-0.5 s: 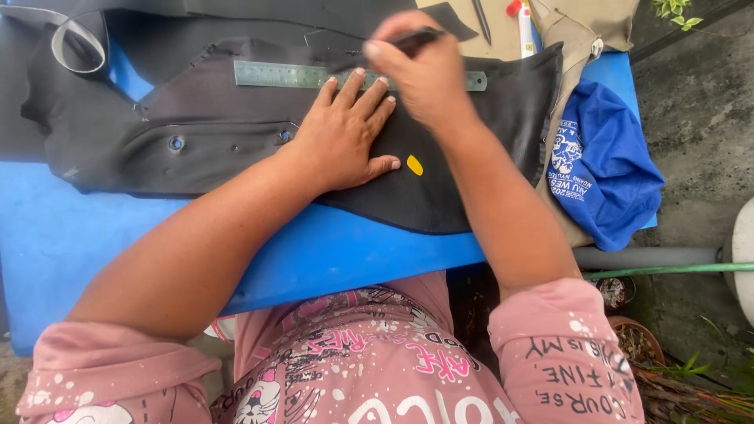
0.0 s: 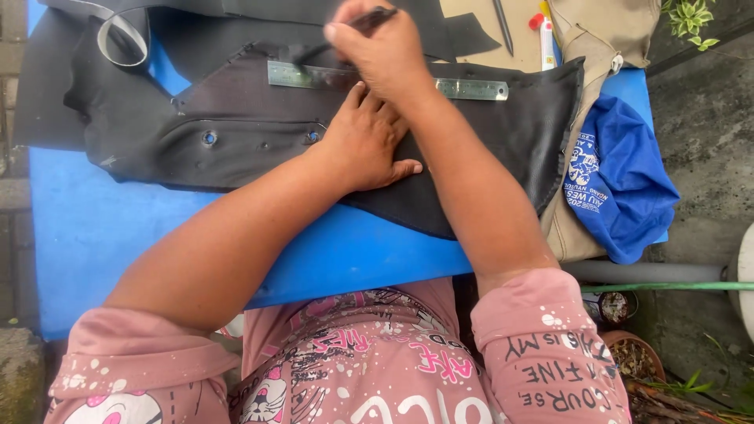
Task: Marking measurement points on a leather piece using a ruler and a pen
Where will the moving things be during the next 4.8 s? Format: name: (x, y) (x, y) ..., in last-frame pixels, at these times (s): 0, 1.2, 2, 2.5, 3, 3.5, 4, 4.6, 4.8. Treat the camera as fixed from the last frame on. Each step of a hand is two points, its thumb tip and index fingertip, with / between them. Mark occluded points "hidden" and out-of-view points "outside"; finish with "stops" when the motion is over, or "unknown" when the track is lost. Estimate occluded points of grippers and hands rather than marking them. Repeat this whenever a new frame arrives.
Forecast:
black pen: (350, 31) (385, 61) (428, 77) (457, 71) (448, 55) (493, 50) (528, 54) (550, 58) (545, 63)
left hand: (421, 167)/(410, 111) (423, 167)/(418, 101) (406, 161)/(376, 140) (402, 151)/(373, 103) (403, 147)/(379, 84) (402, 144)/(371, 92) (402, 144)/(374, 85) (403, 143)/(370, 90) (405, 142)/(370, 92)
right hand: (330, 30)/(335, 36) (373, 64)/(376, 67) (412, 79)/(416, 80) (444, 74)/(447, 73) (431, 51)/(437, 54) (481, 49)/(485, 50) (520, 53)/(524, 49) (547, 63)/(551, 55) (537, 66)/(540, 62)

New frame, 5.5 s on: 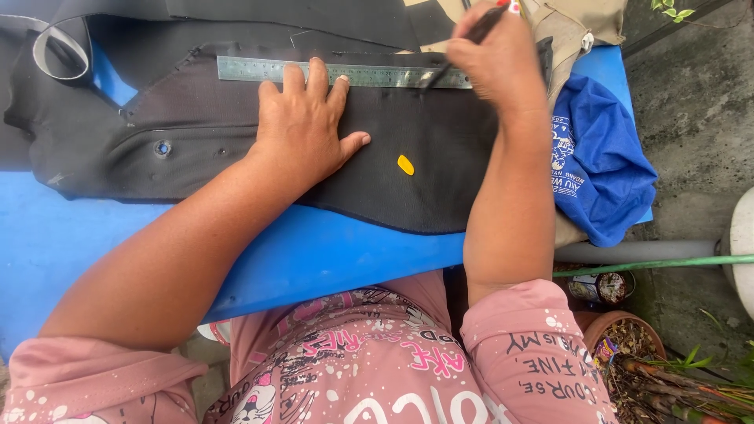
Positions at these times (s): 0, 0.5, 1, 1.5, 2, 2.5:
black pen: (467, 44) (507, 43) (495, 28) (361, 43) (350, 33) (254, 25)
right hand: (456, 49)/(455, 44) (502, 45)/(502, 41) (486, 23)/(490, 16) (348, 43)/(359, 38) (333, 30)/(343, 26) (240, 28)/(247, 28)

